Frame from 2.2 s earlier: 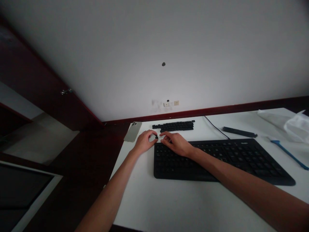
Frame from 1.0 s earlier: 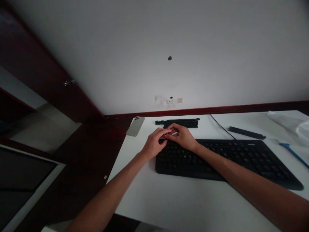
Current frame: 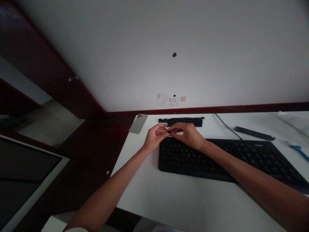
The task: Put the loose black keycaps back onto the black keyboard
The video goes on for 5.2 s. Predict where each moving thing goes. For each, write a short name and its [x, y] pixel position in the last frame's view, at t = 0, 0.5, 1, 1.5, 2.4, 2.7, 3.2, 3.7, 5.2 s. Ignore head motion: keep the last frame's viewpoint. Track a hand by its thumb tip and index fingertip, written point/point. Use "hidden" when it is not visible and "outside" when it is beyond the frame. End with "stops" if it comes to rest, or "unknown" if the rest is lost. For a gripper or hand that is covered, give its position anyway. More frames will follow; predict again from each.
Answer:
black keycap: [169, 132] [172, 146] [171, 149] [173, 145] hidden hidden hidden hidden [169, 139]
left hand: [170, 134]/[167, 125] [167, 135]/[168, 126] [170, 147]/[173, 129] [171, 145]/[174, 130] [178, 149]/[177, 131] [177, 148]/[177, 130] [166, 132]/[167, 124] [164, 130]/[166, 125] [167, 139]/[168, 140]
right hand: [171, 134]/[167, 131] [176, 149]/[171, 148] [176, 150]/[173, 151] [177, 146]/[173, 146] [173, 149]/[174, 141] [174, 149]/[174, 140] [170, 139]/[171, 135] [171, 139]/[166, 137] [166, 142]/[172, 139]

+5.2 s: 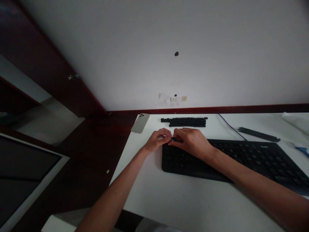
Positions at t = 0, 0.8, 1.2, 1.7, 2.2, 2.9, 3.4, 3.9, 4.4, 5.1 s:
black keycap: [172, 139] [171, 138] [170, 151] [170, 145] [171, 139] stops
right hand: [170, 143]/[176, 139] [173, 141]/[171, 141] [172, 153]/[169, 152] [171, 166]/[165, 160] [177, 139]/[171, 142] [175, 138]/[170, 135] [176, 139]/[170, 136] [176, 139]/[169, 137] [173, 137]/[172, 135] [175, 138]/[173, 135]

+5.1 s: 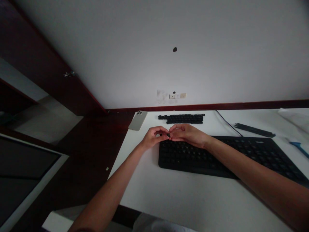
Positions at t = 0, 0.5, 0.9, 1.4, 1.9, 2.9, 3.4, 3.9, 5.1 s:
black keycap: [168, 135] [176, 152] [175, 153] [175, 150] [175, 152] [174, 151] [172, 153] [172, 153] hidden
left hand: [169, 138]/[168, 134] [166, 131]/[167, 129] [166, 132]/[167, 129] [166, 132]/[167, 130] [170, 137]/[171, 130] [178, 149]/[177, 131] [178, 151]/[177, 128] [177, 150]/[179, 129] [177, 151]/[180, 139]
right hand: [171, 135]/[170, 132] [177, 152]/[176, 150] [177, 153]/[173, 155] [179, 151]/[172, 149] [178, 152]/[172, 152] [177, 139]/[177, 134] [173, 150]/[172, 135] [173, 149]/[173, 137] [180, 136]/[178, 136]

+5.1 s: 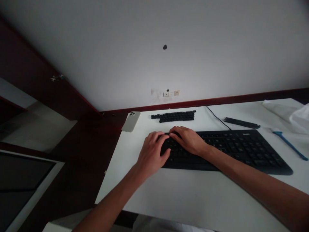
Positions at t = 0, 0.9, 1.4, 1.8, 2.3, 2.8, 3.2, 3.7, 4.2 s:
black keycap: [161, 122] [161, 122] [161, 122] [167, 134] [167, 135] [168, 135] [170, 147] [171, 150] [172, 151]
left hand: [169, 150]/[171, 138] [159, 125]/[160, 122] [161, 124]/[160, 121] [164, 136]/[165, 132] [167, 138]/[167, 134] [164, 136]/[168, 131] [158, 133]/[164, 128] [161, 135]/[166, 130] [163, 136]/[168, 130]
right hand: [171, 134]/[169, 135] [171, 135]/[171, 135] [171, 136]/[171, 135] [173, 136]/[170, 136] [172, 139]/[168, 138] [174, 138]/[169, 135] [175, 148]/[168, 147] [175, 149]/[171, 151] [175, 150]/[172, 154]

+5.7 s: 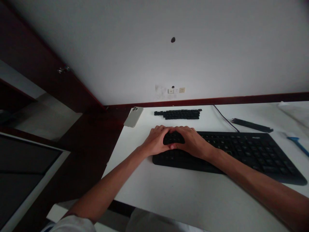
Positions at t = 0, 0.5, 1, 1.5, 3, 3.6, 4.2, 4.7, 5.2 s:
black keycap: hidden hidden hidden hidden [169, 128] [172, 138] [172, 144] stops
left hand: [176, 146]/[173, 131] [178, 146]/[175, 129] [163, 124]/[167, 119] [160, 122]/[170, 118] [167, 130]/[170, 117] [172, 139]/[174, 120] [169, 137]/[172, 124] stops
right hand: [171, 146]/[170, 133] [174, 137]/[171, 131] [174, 137]/[172, 133] [175, 137]/[173, 133] [177, 136]/[170, 129] [176, 140]/[168, 137] [175, 145]/[172, 144] [176, 146]/[173, 146] [176, 146]/[173, 147]

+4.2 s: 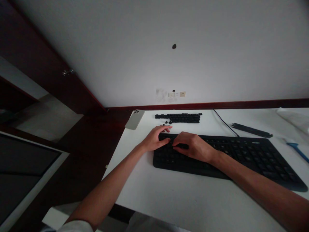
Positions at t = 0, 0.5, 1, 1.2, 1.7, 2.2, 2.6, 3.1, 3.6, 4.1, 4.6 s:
left hand: [170, 140]/[173, 127] [169, 140]/[174, 128] [169, 140]/[174, 130] [170, 141]/[174, 130] [175, 143]/[175, 131] [176, 144]/[176, 128] [176, 144]/[177, 129] [175, 144]/[177, 129] [176, 144]/[176, 130] [164, 131]/[165, 124] [164, 128]/[163, 125]
right hand: [176, 148]/[172, 147] [176, 149]/[174, 149] [177, 149]/[173, 150] [177, 148]/[174, 150] [178, 138]/[175, 136] [172, 143]/[172, 133] [172, 142]/[172, 133] [172, 144]/[173, 134] [172, 144]/[173, 134] [172, 142]/[173, 134] [173, 141]/[173, 135]

